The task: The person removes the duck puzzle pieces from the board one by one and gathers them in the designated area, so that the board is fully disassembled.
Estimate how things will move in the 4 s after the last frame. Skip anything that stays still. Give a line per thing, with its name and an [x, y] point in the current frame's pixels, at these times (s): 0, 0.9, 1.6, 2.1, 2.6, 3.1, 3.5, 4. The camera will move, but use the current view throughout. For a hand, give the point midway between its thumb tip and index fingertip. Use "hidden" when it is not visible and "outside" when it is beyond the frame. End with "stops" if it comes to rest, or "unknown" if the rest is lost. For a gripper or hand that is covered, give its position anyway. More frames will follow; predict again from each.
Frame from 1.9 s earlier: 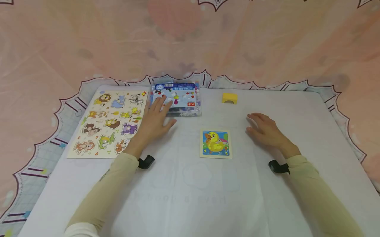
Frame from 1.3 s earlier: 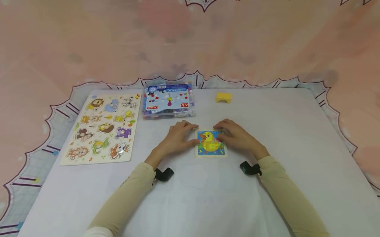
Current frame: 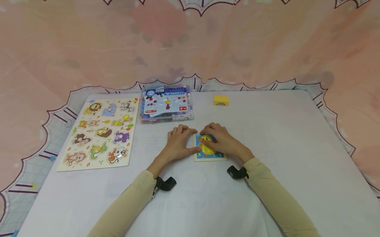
blue puzzle piece with orange beak: [201, 139] [204, 137] [220, 131] [229, 130] stops
right hand: [198, 139] [200, 134] [217, 128] [227, 126] [228, 126] [225, 125] [204, 135] [199, 140]

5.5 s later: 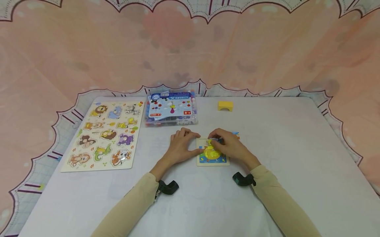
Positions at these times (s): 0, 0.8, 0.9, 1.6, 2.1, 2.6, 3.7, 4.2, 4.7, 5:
duck head puzzle piece: [212, 141] [220, 138] [224, 137] [232, 134] [238, 132] [246, 133] [247, 135] stops
left hand: [197, 144] [197, 144] [197, 144] [197, 144] [198, 144] [197, 144] [197, 144] [197, 144] [198, 144] [206, 154]
right hand: [206, 140] [214, 138] [216, 138] [226, 133] [232, 131] [240, 131] [242, 133] [238, 131] [224, 137] [216, 142]

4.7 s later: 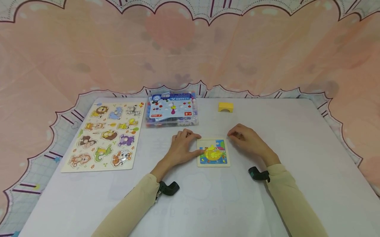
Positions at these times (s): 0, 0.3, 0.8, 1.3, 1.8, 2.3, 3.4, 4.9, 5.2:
blue puzzle piece with pink and green: [220, 144] [220, 144] [220, 144] [220, 145] [220, 144] [221, 142] [238, 135] [259, 133] [260, 135]
left hand: [198, 144] [207, 154] [213, 163] [213, 163] [213, 163] [214, 163] [213, 160] [211, 158] [210, 157]
right hand: [225, 138] [217, 143] [214, 146] [214, 147] [214, 143] [214, 144] [232, 135] [253, 131] [255, 133]

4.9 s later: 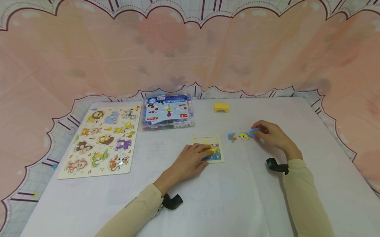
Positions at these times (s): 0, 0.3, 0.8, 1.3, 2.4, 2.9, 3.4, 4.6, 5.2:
blue, green and yellow puzzle piece: hidden hidden [199, 150] [199, 150] [199, 150] [199, 150] [199, 150] [201, 149] [208, 147]
left hand: [207, 158] [207, 157] [198, 147] [196, 145] unknown
right hand: [249, 130] [251, 132] [252, 132] [251, 129] [208, 144] [198, 147] [199, 148] [199, 148] [209, 145]

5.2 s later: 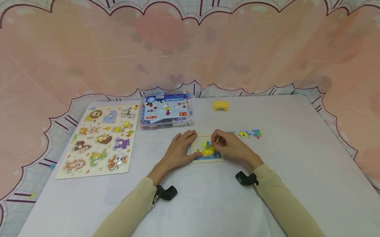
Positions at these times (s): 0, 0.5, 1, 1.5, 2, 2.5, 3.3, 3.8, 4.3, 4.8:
blue, green and yellow puzzle piece: [207, 145] [217, 146] [226, 146] [233, 145] [235, 146] [234, 145] [234, 145] [233, 145] hidden hidden
right hand: [208, 144] [214, 145] [222, 142] [229, 140] [231, 142] [231, 143] [231, 142] [226, 140] [207, 145] [204, 144]

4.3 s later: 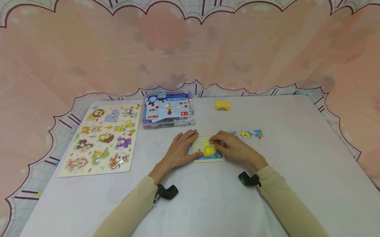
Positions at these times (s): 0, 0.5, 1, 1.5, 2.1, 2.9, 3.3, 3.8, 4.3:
yellow duck body puzzle piece: [208, 148] [208, 148] [209, 147] [209, 147] [209, 146] [214, 145] [220, 144] [225, 143] [232, 142]
right hand: [208, 145] [206, 143] [205, 144] [205, 143] [205, 142] [210, 140] [216, 138] [222, 138] [229, 136]

